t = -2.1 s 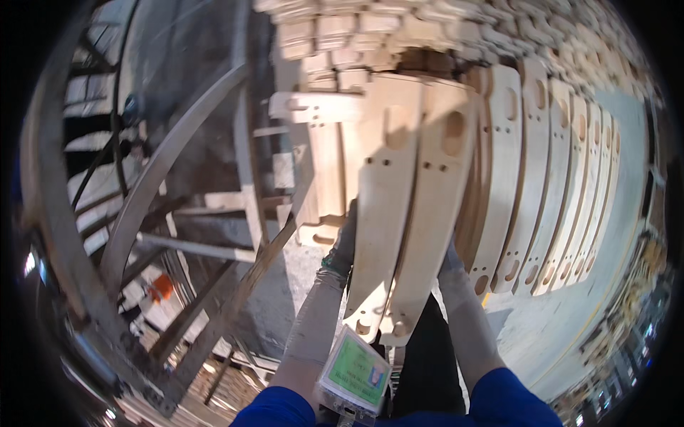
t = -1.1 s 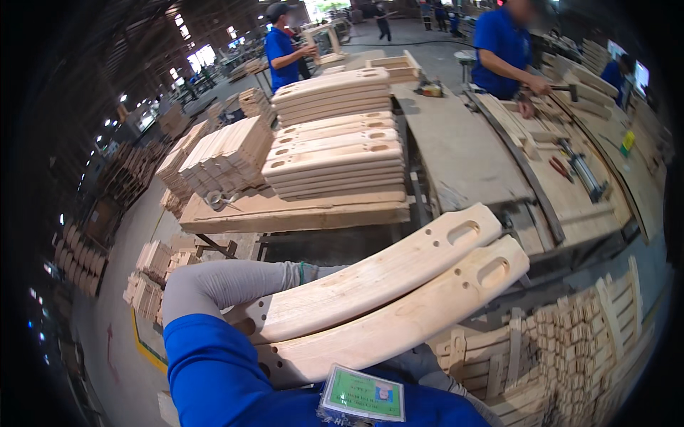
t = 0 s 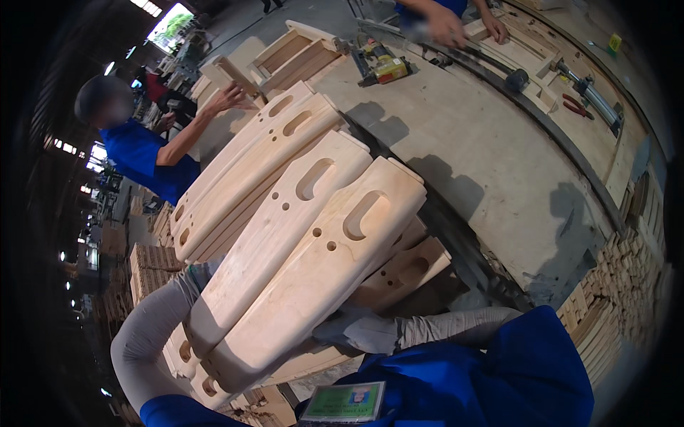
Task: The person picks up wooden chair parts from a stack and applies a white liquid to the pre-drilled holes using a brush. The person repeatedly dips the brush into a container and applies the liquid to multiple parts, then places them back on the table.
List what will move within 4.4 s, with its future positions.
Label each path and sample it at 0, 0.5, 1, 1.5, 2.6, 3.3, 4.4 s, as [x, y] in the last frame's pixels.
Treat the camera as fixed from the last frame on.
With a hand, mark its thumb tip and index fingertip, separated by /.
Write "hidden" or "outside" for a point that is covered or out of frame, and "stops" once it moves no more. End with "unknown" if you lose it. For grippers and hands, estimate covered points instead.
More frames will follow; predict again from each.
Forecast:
bundle of curved slotted wooden chair parts: [289, 272] [300, 241] [294, 243] [287, 244] [298, 225] [270, 233] [291, 221]
right hand: [319, 327]/[315, 326] [304, 306]/[298, 298] [314, 294]/[300, 294] [324, 299]/[319, 303] [306, 274]/[294, 281] [445, 123]/[429, 127] [409, 125]/[386, 122]

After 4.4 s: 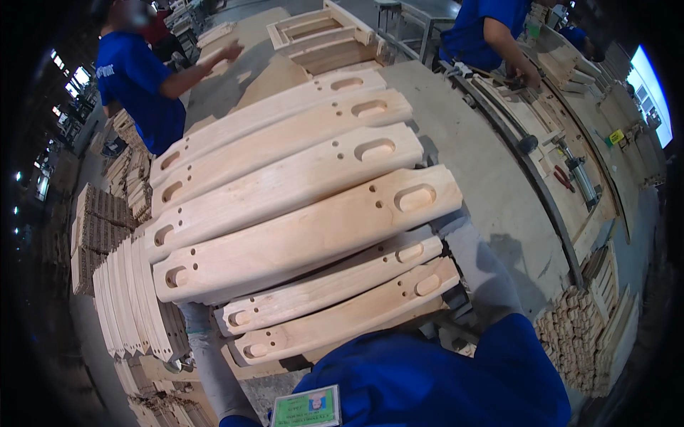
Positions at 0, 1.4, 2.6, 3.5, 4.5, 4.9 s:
bundle of curved slotted wooden chair parts: [299, 213] [296, 199] stops
left hand: [172, 284]/[180, 268] [396, 278]/[406, 250] [307, 261]/[322, 247] [347, 373]/[356, 377] [326, 67]/[299, 51] [346, 75]/[320, 87]
right hand: [452, 156]/[424, 145] [258, 98]/[270, 97] [205, 122]/[212, 112] [451, 394]/[444, 383] [418, 340]/[408, 322] [386, 233]/[371, 235]

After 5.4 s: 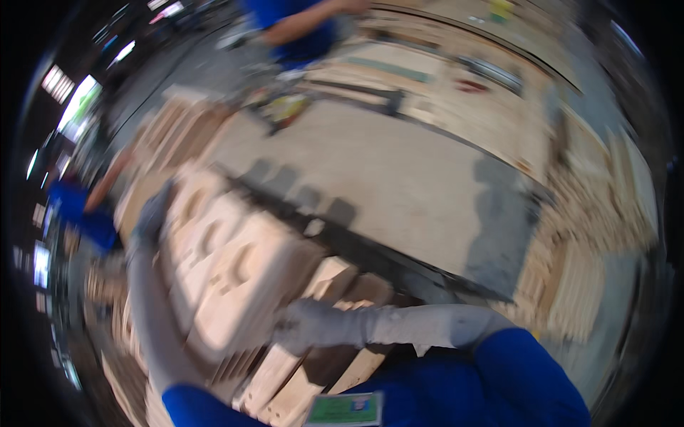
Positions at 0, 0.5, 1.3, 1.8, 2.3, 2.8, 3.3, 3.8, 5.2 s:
bundle of curved slotted wooden chair parts: [563, 288] [563, 288] [563, 288] [563, 288] [541, 279] [536, 282] [531, 266] [537, 271] [544, 345]
left hand: [161, 193]/[164, 192] [289, 198]/[282, 132] [550, 330]/[549, 315] [544, 314]/[532, 307] [521, 311]/[518, 317] [510, 317]/[512, 317] [499, 287]/[497, 289] [526, 266]/[523, 273] [548, 348]/[539, 349]
right hand: [273, 338]/[279, 334] [488, 362]/[481, 357] [550, 354]/[540, 356] [545, 321]/[548, 312] [539, 340]/[535, 338] [537, 324]/[534, 320] [522, 317]/[522, 312] [547, 283]/[542, 278] [554, 338]/[541, 339]

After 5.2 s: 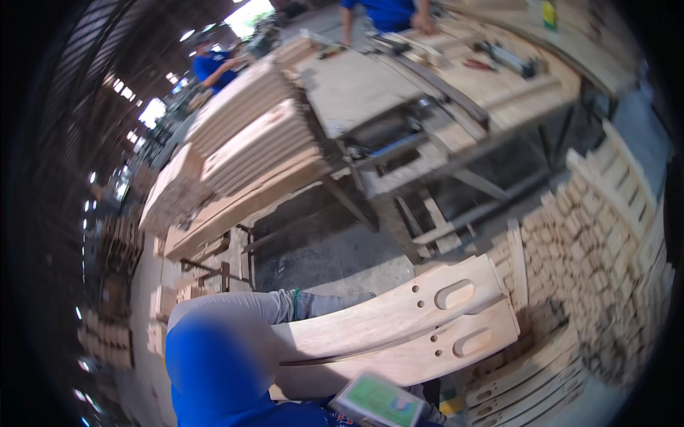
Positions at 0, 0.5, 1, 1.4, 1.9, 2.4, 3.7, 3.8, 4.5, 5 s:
bundle of curved slotted wooden chair parts: [385, 336] [268, 314] [215, 223] [236, 171] [261, 181] [257, 168] [242, 145] [244, 142] [249, 146] [252, 145]
left hand: [365, 315]/[371, 324] [238, 306]/[257, 309] [203, 210]/[216, 215] [223, 151]/[236, 152] [234, 138]/[249, 132] [175, 101]/[184, 90] [188, 183]/[181, 182] [187, 182]/[182, 181] [188, 174]/[192, 174] [171, 168]/[188, 159]
right hand: [409, 355]/[404, 346] [294, 339]/[309, 330] [229, 236]/[238, 241] [247, 193]/[253, 194] [288, 229]/[292, 218] [238, 175]/[244, 167] [264, 127]/[262, 132] [272, 117]/[273, 121] [300, 102]/[302, 100] [297, 69]/[290, 82]

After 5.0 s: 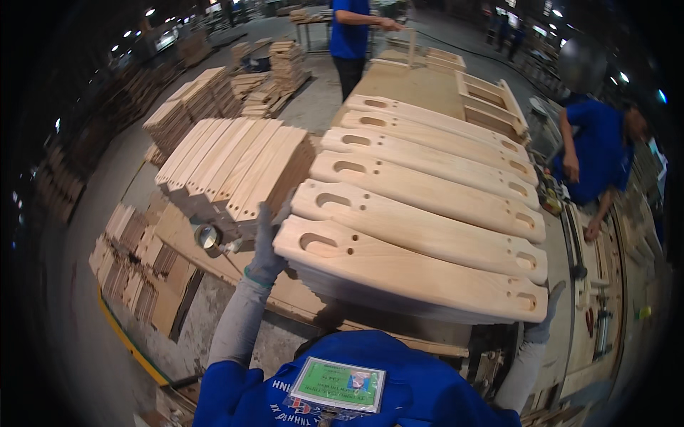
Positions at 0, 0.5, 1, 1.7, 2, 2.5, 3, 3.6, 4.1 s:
glue cup with a flat gray handle: [207, 237] [207, 237] [207, 237] [221, 243] [207, 245] [168, 222] [333, 216] [337, 189] [310, 177]
thin wooden glue brush: [228, 259] [228, 259] [228, 259] [231, 261] [206, 263] [190, 306] [393, 259] [395, 314] [331, 203]
left hand: [257, 204]/[299, 193] [259, 210]/[288, 203] [210, 289]/[219, 291] [201, 232]/[203, 237] [195, 241]/[199, 241] [131, 209]/[171, 201] [274, 182]/[329, 176] [262, 176]/[312, 147] [254, 159]/[285, 132]
right hand: [561, 282]/[537, 266] [553, 278]/[538, 268] [445, 336]/[439, 339] [253, 262]/[241, 259] [237, 272]/[232, 268] [244, 319]/[254, 315] [357, 234]/[365, 219] [410, 300]/[416, 293] [379, 210]/[385, 204]

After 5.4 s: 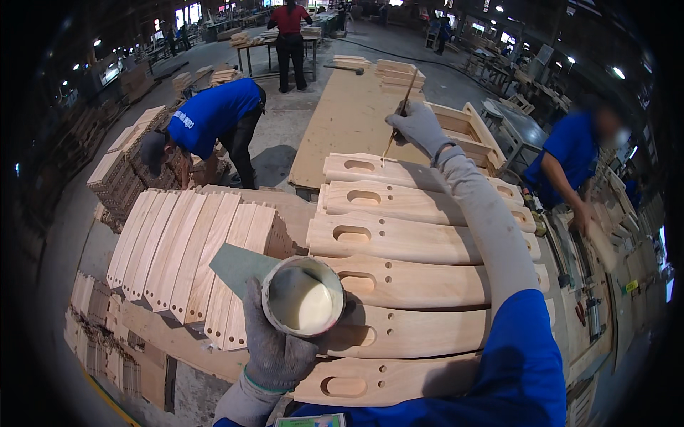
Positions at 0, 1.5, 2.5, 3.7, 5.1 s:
glue cup with a flat gray handle: [301, 297] [247, 313] [303, 293] [306, 294] [277, 281]
thin wooden glue brush: [400, 113] [395, 417] [433, 137] [408, 149] [356, 222]
left hand: [263, 288]/[294, 273] [194, 333]/[220, 276] [325, 312]/[303, 271] [252, 284]/[298, 263] [211, 266]/[259, 246]
right hand: [388, 119]/[393, 123] [368, 411]/[367, 422] [418, 138]/[421, 145] [395, 156]/[402, 159] [414, 189]/[418, 174]

